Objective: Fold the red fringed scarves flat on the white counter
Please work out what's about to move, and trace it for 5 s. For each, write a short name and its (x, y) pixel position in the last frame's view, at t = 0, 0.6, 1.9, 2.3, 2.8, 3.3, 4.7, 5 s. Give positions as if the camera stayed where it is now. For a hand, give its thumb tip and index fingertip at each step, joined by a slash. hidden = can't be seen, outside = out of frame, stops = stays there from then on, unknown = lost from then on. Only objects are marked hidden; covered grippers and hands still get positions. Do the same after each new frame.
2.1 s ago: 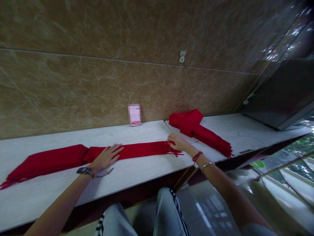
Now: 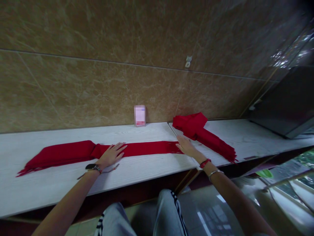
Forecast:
red fringed scarf: (99, 151) (99, 151) (116, 152) (115, 154) (116, 152) (128, 150) (104, 150) (113, 153)
right hand: (175, 146)/(174, 139) (163, 145)/(161, 137) (82, 162)/(79, 152) (101, 161)/(102, 149) (128, 156)/(128, 146) (81, 142)/(89, 141) (144, 136)/(143, 136) (150, 142)/(148, 143)

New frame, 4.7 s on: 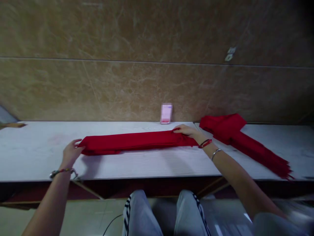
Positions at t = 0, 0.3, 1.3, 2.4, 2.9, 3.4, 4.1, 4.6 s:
left hand: (87, 144)/(83, 139) (134, 147)/(134, 137) (135, 139)/(143, 135) (175, 141)/(176, 136) stops
right hand: (172, 132)/(171, 132) (177, 139)/(176, 139) (189, 134)/(184, 133) (192, 140)/(187, 139) (204, 138)/(200, 138) unknown

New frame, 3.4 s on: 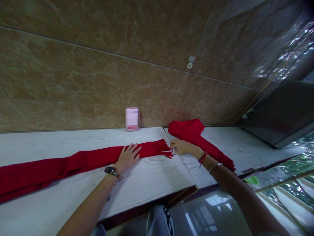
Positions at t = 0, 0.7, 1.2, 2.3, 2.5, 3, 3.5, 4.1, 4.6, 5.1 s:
red fringed scarf: (95, 159) (95, 159) (95, 158) (96, 159) (95, 158) (95, 159) (92, 160) (92, 160) (111, 161) (109, 164)
left hand: (139, 155)/(141, 148) (139, 155)/(141, 148) (139, 155)/(141, 148) (139, 156)/(141, 148) (139, 156)/(141, 149) (140, 155)/(141, 148) (140, 155)/(141, 148) (117, 158)/(115, 148) outside (14, 200)/(22, 182)

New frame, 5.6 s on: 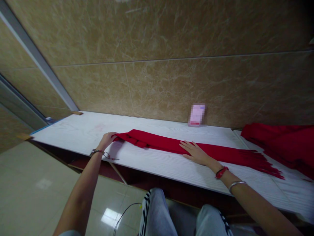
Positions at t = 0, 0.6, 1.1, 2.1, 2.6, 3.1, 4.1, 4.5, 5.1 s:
red fringed scarf: (172, 145) (171, 147) (167, 148) (160, 146) (160, 146) (160, 146) (160, 146) (160, 146) (164, 144)
left hand: (116, 136)/(119, 135) (101, 140)/(102, 136) (91, 140)/(92, 135) (108, 144)/(113, 139) (106, 146)/(112, 141) (137, 145)/(140, 138) (139, 146)/(142, 137) (145, 138)/(147, 133) (186, 151)/(188, 150)

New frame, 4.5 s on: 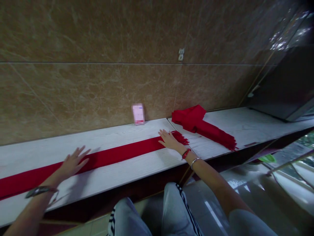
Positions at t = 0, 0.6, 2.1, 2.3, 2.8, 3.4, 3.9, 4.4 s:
red fringed scarf: (109, 156) (107, 156) (110, 157) (110, 157) (110, 157) (110, 157) (110, 158) (135, 140)
left hand: (87, 159)/(90, 151) (133, 152)/(136, 151) (157, 145)/(157, 138) (157, 146)/(157, 139) (158, 146)/(156, 138) (118, 161)/(116, 151) (116, 155)/(108, 149) (142, 141)/(140, 134)
right hand: (159, 141)/(158, 134) (164, 146)/(159, 146) (168, 136)/(165, 134) (172, 134)/(172, 135) (160, 144)/(158, 137) (142, 157)/(136, 149) (147, 147)/(142, 143) (149, 155)/(148, 149)

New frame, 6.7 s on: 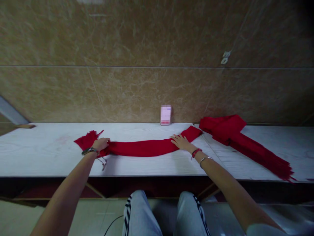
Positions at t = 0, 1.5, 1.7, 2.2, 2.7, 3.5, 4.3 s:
red fringed scarf: (146, 148) (135, 150) (130, 151) (135, 144) stops
left hand: (109, 143)/(110, 142) (88, 140)/(83, 143) (94, 139)/(95, 137) (130, 143)/(132, 136) (144, 145)/(147, 139) (156, 146)/(161, 141) (95, 146)/(96, 141)
right hand: (172, 141)/(171, 137) (201, 134)/(201, 136) (193, 138)/(191, 137) (187, 136)/(185, 132) (184, 138)/(180, 132) (188, 135)/(186, 131) (138, 146)/(134, 141)

